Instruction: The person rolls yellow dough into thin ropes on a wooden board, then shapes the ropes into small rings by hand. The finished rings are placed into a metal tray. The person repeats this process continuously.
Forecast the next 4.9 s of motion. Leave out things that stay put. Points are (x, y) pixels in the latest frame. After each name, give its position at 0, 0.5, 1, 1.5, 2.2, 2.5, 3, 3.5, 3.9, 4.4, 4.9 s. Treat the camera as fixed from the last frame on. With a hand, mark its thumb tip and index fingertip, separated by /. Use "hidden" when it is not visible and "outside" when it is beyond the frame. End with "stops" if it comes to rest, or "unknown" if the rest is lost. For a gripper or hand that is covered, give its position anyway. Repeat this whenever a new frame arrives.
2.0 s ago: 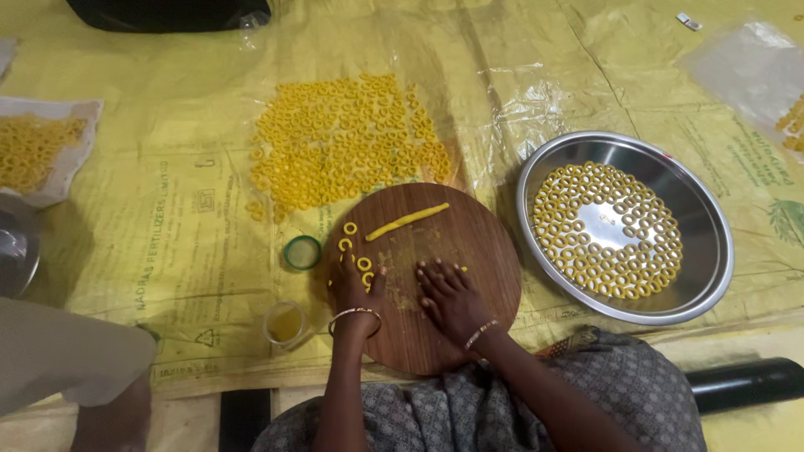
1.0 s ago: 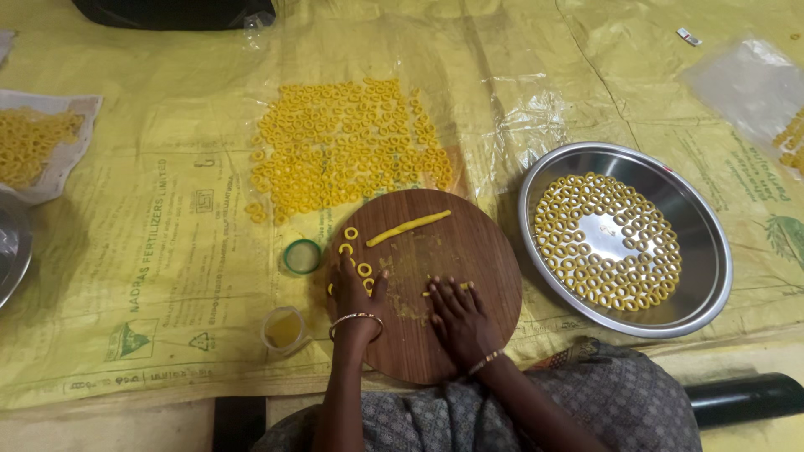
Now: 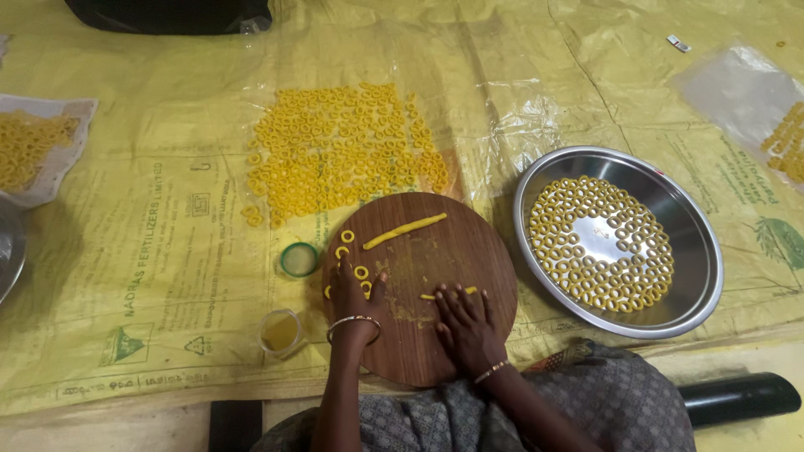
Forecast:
thin yellow dough rope: (450, 294) (452, 295) (451, 282) (451, 282) (450, 272) (453, 283) (455, 284) (453, 280) (458, 286) stops
right hand: (440, 325)/(439, 292) (443, 325)/(444, 292) (438, 319)/(433, 286) (427, 320)/(424, 287) (431, 295)/(430, 263) (437, 317)/(437, 282) (440, 319)/(445, 281) (447, 307)/(449, 274) (452, 317)/(454, 283) (452, 314)/(459, 278) (455, 313)/(460, 275)

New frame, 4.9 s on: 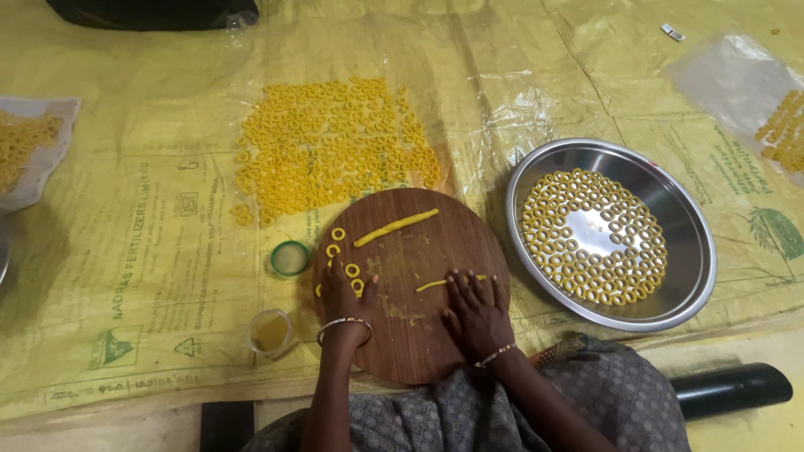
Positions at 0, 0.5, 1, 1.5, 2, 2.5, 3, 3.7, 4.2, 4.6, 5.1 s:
thin yellow dough rope: (451, 280) (452, 284) (454, 282) (453, 278) (454, 279) (456, 274) (457, 275) (462, 280) (444, 282) (425, 307) (422, 311)
left hand: (377, 277)/(335, 251) (380, 280)/(338, 254) (382, 282)/(341, 256) (380, 282)/(336, 256) (375, 284)/(329, 256) (374, 285)/(328, 258) (372, 286)/(328, 259) (408, 297)/(391, 262) (428, 306)/(424, 297) (393, 321)/(400, 313) (389, 313)/(393, 299)
right hand: (446, 312)/(451, 274) (451, 314)/(455, 278) (459, 304)/(458, 273) (457, 298)/(458, 268) (460, 291)/(462, 262) (464, 287)/(468, 257) (466, 288)/(469, 259) (485, 285)/(480, 272) (461, 287)/(453, 273) (443, 306)/(434, 297) (427, 335)/(427, 299)

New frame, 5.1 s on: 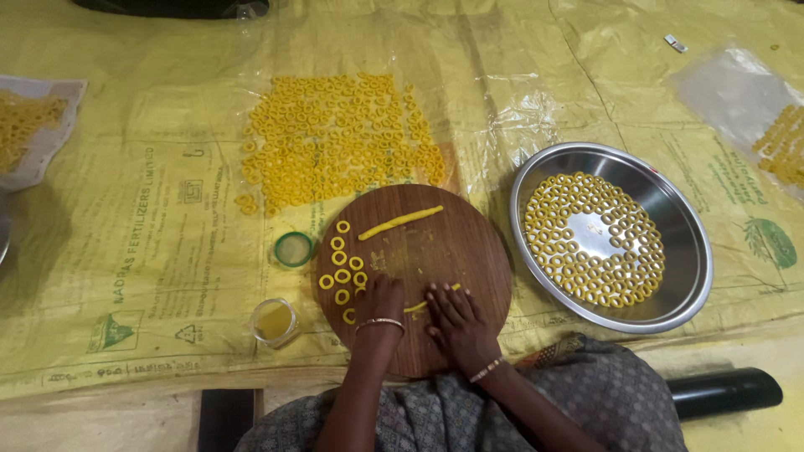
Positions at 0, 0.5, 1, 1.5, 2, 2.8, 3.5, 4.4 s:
thin yellow dough rope: (425, 303) (425, 299) (428, 296) (431, 293) (431, 291) (429, 279) (432, 284) (436, 284)
right hand: (429, 327)/(431, 291) (429, 318)/(433, 281) (436, 309)/(439, 276) (439, 301)/(441, 269) (448, 292)/(446, 264) (443, 293)/(446, 260) (455, 302)/(456, 269) (454, 303)/(456, 270)

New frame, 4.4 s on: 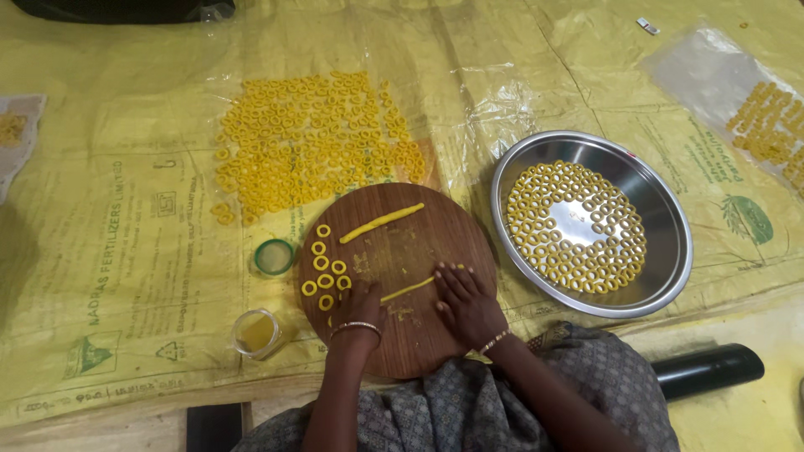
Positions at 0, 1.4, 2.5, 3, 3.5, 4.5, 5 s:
thin yellow dough rope: (418, 285) (417, 280) (417, 277) (419, 275) (417, 273) (431, 269) (435, 270)
left hand: (384, 310)/(376, 288) (377, 312)/(368, 285) (375, 311)/(370, 287) (375, 313)/(367, 288) (367, 314)/(364, 290) (374, 299)/(378, 276) (375, 298)/(380, 284)
right hand: (437, 303)/(438, 270) (445, 292)/(446, 261) (446, 291)/(450, 257) (451, 283)/(456, 250) (455, 273)/(457, 245) (479, 264)/(475, 251) (486, 262)/(480, 247)

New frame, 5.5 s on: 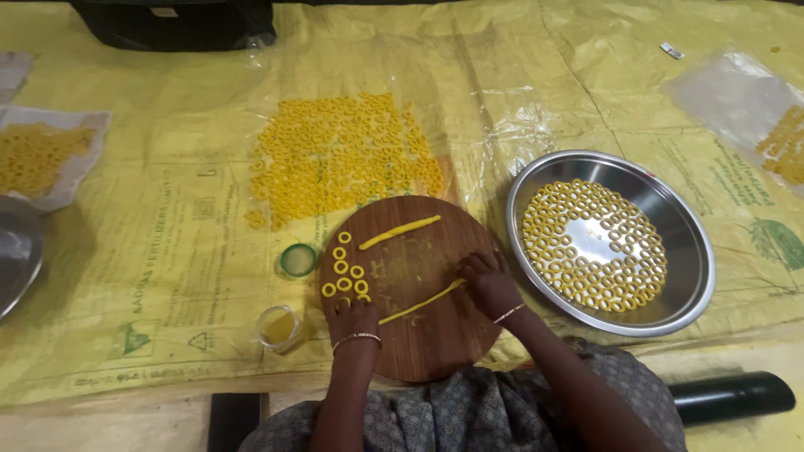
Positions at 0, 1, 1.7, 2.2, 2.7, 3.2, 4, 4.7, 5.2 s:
thin yellow dough rope: (420, 305) (409, 310) (415, 298) (417, 297) (418, 286) (421, 285) (424, 281) (427, 290) (430, 288)
left hand: (368, 323)/(369, 311) (345, 309)/(343, 288) (362, 304)/(355, 295) (363, 306)/(355, 295) (357, 306)/(356, 297) (359, 314)/(359, 291) (364, 307)/(362, 287) (369, 308)/(361, 288) (366, 306)/(366, 293)
right hand: (468, 288)/(460, 276) (444, 321)/(445, 285) (443, 300)/(447, 266) (454, 287)/(448, 262) (449, 290)/(447, 263) (456, 288)/(454, 260) (458, 277)/(458, 250) (472, 291)/(470, 262) (476, 283)/(472, 256)

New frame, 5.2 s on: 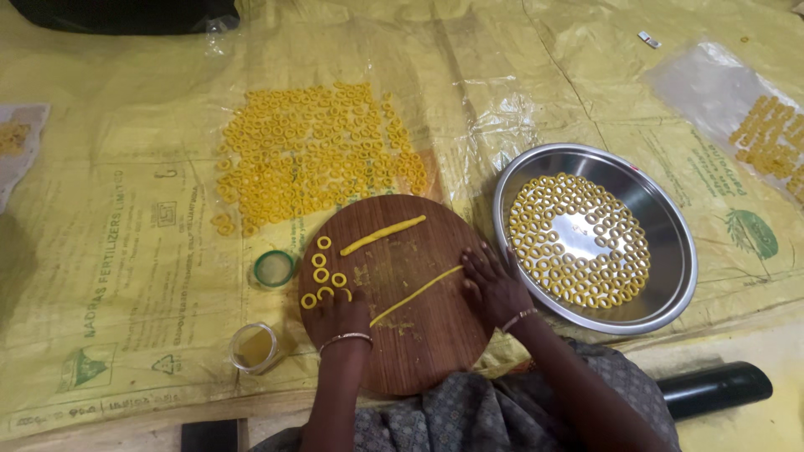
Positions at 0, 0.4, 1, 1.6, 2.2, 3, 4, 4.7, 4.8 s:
thin yellow dough rope: (421, 290) (431, 276) (425, 281) (410, 306) (413, 304) (412, 300) (412, 291) stops
left hand: (355, 314)/(354, 299) (375, 316)/(380, 297) (371, 305)/(372, 301) (355, 332)/(361, 322) (353, 331)/(355, 321) (351, 323)/(349, 317) (350, 324)/(352, 314) stops
right hand: (469, 284)/(465, 256) (484, 258)/(478, 249) (472, 270)/(464, 256) (451, 304)/(447, 274) (447, 307)/(444, 275) (453, 306)/(451, 272) (452, 302)/(446, 272) (453, 296)/(448, 264) (449, 293)/(443, 261)

